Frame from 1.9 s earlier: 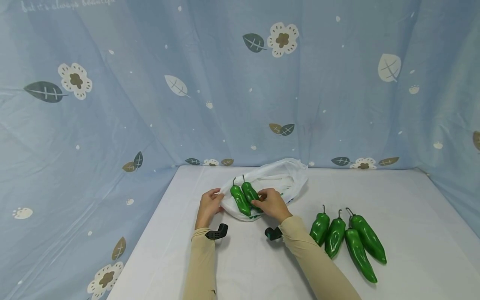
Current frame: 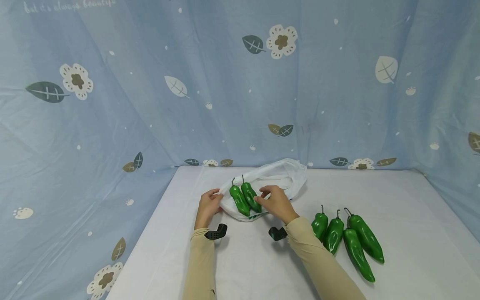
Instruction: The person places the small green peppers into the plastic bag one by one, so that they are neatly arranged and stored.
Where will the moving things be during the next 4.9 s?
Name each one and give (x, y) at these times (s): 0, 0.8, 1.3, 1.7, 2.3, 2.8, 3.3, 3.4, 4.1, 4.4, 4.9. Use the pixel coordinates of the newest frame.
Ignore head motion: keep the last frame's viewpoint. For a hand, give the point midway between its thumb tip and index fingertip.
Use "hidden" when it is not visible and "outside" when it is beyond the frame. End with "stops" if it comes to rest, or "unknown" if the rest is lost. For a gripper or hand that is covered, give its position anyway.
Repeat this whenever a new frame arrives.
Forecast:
right hand: (255, 196) (269, 193) (285, 192) (299, 193) (327, 193) (352, 198) (363, 204) (365, 206) (362, 213) (360, 216) (358, 220)

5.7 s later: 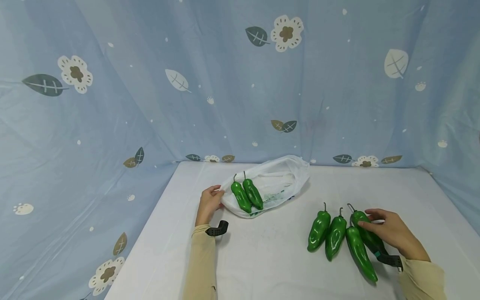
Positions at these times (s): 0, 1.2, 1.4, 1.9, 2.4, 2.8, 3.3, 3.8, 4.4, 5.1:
green pepper: (369, 233) (369, 224) (368, 222) (364, 219) (354, 213) (346, 207) (332, 200) (322, 195) (313, 193) (298, 190)
right hand: (364, 218) (367, 211) (367, 209) (362, 205) (352, 200) (343, 194) (329, 186) (319, 183) (310, 180) (295, 178)

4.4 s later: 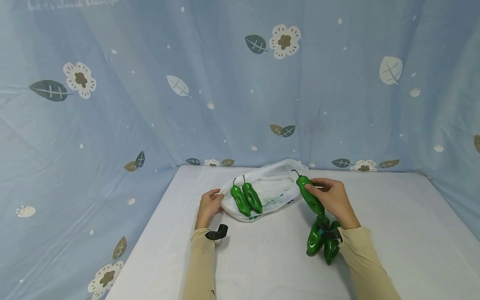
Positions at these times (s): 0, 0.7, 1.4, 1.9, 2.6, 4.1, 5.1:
green pepper: (311, 196) (296, 193) (288, 191) (282, 190) (275, 191) (267, 192) (264, 194)
right hand: (308, 183) (294, 181) (285, 179) (279, 179) (272, 180) (264, 183) (261, 185)

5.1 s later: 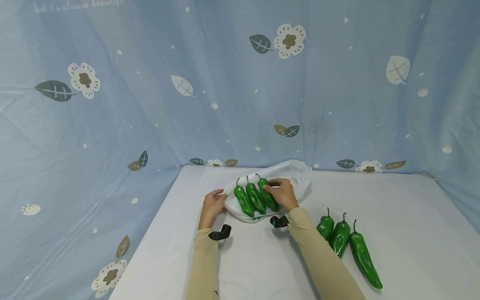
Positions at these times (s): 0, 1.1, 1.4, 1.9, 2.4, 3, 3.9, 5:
right hand: (265, 185) (264, 187) (264, 187) (265, 185) (269, 182) (278, 179) (303, 187) (355, 203)

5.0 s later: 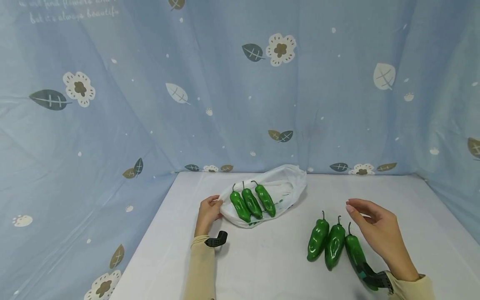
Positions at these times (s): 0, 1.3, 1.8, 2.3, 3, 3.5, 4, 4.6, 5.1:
long green pepper: (359, 260) (359, 260) (359, 260) (359, 260) (358, 263) (358, 263) (363, 260) (362, 251) (354, 240)
right hand: (349, 205) (368, 237) (364, 247) (359, 258) (359, 261) (360, 263) (365, 261) (364, 249) (358, 237)

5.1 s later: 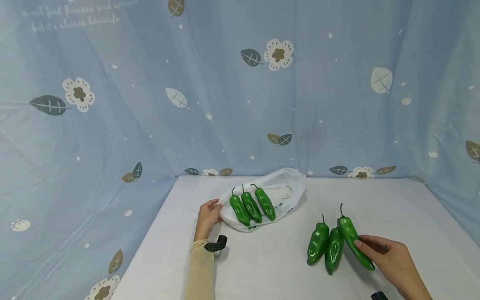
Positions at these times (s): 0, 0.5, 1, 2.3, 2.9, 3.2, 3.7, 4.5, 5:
long green pepper: (354, 243) (343, 231) (335, 224) (314, 203) (305, 199) (302, 197) (295, 195) (285, 192) (281, 194)
right hand: (358, 240) (347, 229) (339, 221) (317, 201) (308, 197) (305, 195) (298, 193) (288, 191) (284, 193)

